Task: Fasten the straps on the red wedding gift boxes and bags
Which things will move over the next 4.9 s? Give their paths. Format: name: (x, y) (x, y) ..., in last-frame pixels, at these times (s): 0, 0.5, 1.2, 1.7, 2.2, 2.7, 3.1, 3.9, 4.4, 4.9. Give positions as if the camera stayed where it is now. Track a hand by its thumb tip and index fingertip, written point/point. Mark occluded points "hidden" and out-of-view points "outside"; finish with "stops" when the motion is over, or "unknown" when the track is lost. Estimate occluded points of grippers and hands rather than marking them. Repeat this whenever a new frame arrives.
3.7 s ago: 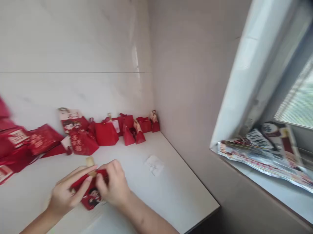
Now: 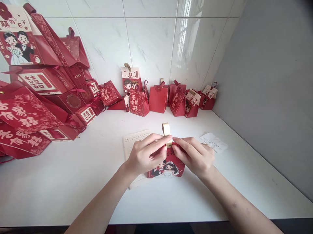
left hand: (163, 144)/(174, 138) (164, 144)/(176, 137) (166, 145)/(176, 139) (164, 145)/(175, 138) (161, 144)/(172, 137) (161, 144)/(173, 137) (161, 144)/(173, 138) (163, 145)/(173, 139) (164, 146)/(166, 130) (165, 146)/(166, 139)
right hand: (177, 142)/(174, 142) (177, 143)/(175, 144) (174, 144)/(176, 150) (175, 145)/(177, 151) (188, 148)/(179, 148) (184, 149)/(172, 151) (185, 143)/(173, 149) (172, 146)/(172, 147) (172, 146)/(173, 148) (182, 137)/(185, 140)

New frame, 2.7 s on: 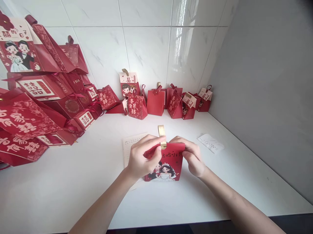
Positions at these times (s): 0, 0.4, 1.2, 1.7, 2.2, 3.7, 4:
red wedding gift box with gold strap: (164, 162) (164, 163) (164, 164) (164, 164) (165, 164) (165, 168) (167, 169)
left hand: (159, 146)/(170, 139) (159, 146)/(170, 140) (161, 147)/(170, 141) (162, 148)/(163, 133) (163, 148)/(163, 141) (162, 149)/(159, 145) (161, 155)/(156, 156)
right hand: (181, 151)/(170, 152) (182, 145)/(171, 151) (170, 148)/(170, 149) (170, 148)/(170, 149) (179, 139)/(182, 141) (169, 148)/(172, 149) (169, 149)/(170, 150)

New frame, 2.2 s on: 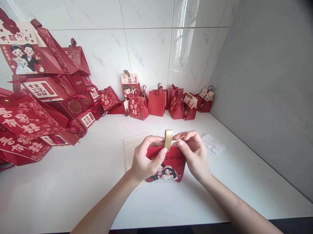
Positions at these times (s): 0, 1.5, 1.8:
left hand: (164, 149)/(164, 142) (163, 150)/(160, 146) (162, 155)/(157, 157)
right hand: (180, 140)/(183, 142) (170, 148)/(173, 149) (170, 149)/(171, 151)

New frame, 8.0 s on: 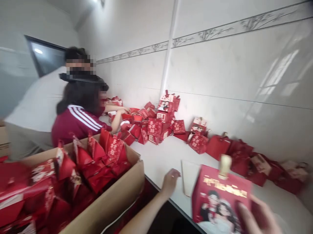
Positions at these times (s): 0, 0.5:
red wedding gift box with gold strap: (221, 203) (169, 171)
left hand: (179, 169)/(182, 177) (168, 159)/(165, 161)
right hand: (233, 197)/(234, 192) (179, 171)/(178, 166)

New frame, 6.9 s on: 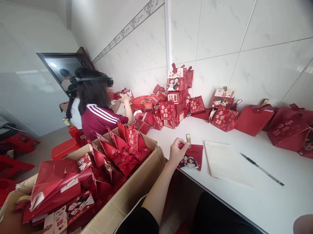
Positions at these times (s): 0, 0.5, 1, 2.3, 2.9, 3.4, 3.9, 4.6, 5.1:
red wedding gift box with gold strap: (190, 157) (190, 158) (190, 157) (192, 156) (198, 158) stops
left hand: (188, 143)/(185, 145) (188, 143)/(185, 145) (188, 142)/(184, 144) (188, 145)/(193, 142) (194, 147)/(198, 144) stops

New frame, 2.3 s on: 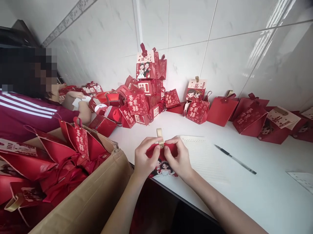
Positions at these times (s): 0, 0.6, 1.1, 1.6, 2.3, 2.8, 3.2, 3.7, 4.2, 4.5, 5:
red wedding gift box with gold strap: (163, 161) (171, 162) (172, 161) (171, 161) (171, 161) (170, 161) (171, 161) (171, 161) (180, 186) outside outside
left hand: (158, 145)/(165, 140) (166, 146)/(171, 141) (166, 147)/(171, 141) (165, 147)/(171, 142) (166, 146)/(170, 142) (166, 146)/(172, 142) (167, 146)/(171, 142) (165, 149)/(165, 139) (168, 204)/(162, 172) outside/(150, 188) outside/(140, 188)
right hand: (168, 146)/(167, 146) (174, 146)/(175, 148) (174, 147)/(175, 142) (173, 147)/(175, 148) (173, 146)/(175, 148) (174, 146)/(175, 148) (174, 146)/(175, 148) (174, 147)/(175, 145) (184, 147)/(189, 142) (202, 171)/(202, 160) (238, 190)/(209, 165)

